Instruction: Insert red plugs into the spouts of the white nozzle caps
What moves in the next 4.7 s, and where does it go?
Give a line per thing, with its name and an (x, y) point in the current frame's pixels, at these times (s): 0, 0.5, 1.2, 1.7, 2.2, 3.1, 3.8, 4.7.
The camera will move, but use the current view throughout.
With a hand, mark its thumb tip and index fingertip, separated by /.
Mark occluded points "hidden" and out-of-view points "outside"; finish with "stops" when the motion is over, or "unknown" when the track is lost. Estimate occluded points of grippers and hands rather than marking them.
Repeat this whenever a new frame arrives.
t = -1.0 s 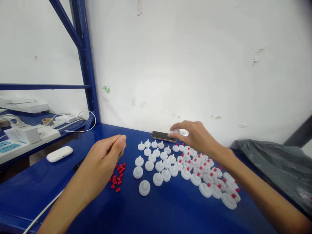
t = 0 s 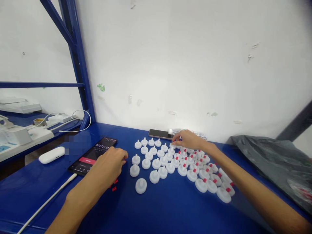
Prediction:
white nozzle cap with red plug: (174, 144) (172, 133) (176, 129) (178, 140) (174, 135) (180, 130) (186, 140) (167, 142)
left hand: (122, 158)/(126, 162) (136, 145)/(136, 147) (113, 137)/(107, 152) (116, 157)/(118, 164) (117, 148)/(117, 158) (114, 141)/(111, 152) (123, 162)/(126, 166) (149, 154)/(146, 151)
right hand: (172, 143)/(173, 143) (165, 135)/(166, 134) (170, 129)/(169, 126) (172, 139)/(172, 140) (174, 135)/(174, 135) (176, 129)/(175, 127) (182, 143)/(183, 141) (162, 147)/(162, 144)

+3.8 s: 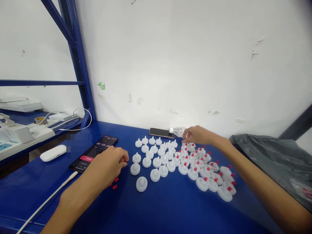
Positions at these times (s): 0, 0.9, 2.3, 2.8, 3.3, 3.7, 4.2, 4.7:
white nozzle cap with red plug: (187, 139) (167, 141) (182, 137) hidden hidden hidden hidden hidden
left hand: (123, 161)/(126, 164) (149, 153)/(146, 150) (128, 160)/(129, 161) (119, 171)/(123, 174) (121, 174)/(124, 178) (126, 172)/(132, 172) (124, 171)/(128, 176) unknown
right hand: (182, 142)/(183, 140) (163, 145)/(162, 142) (178, 138)/(179, 137) (173, 147)/(174, 146) (169, 139)/(170, 143) (167, 140)/(165, 141) (183, 136)/(185, 136) (181, 130)/(182, 131)

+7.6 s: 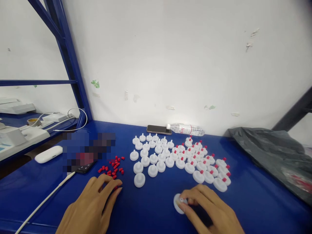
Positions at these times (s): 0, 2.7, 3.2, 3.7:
white nozzle cap: (179, 203) (174, 176) stops

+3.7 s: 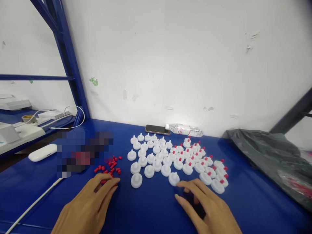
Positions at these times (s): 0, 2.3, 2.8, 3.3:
white nozzle cap: hidden hidden (171, 198) (159, 188)

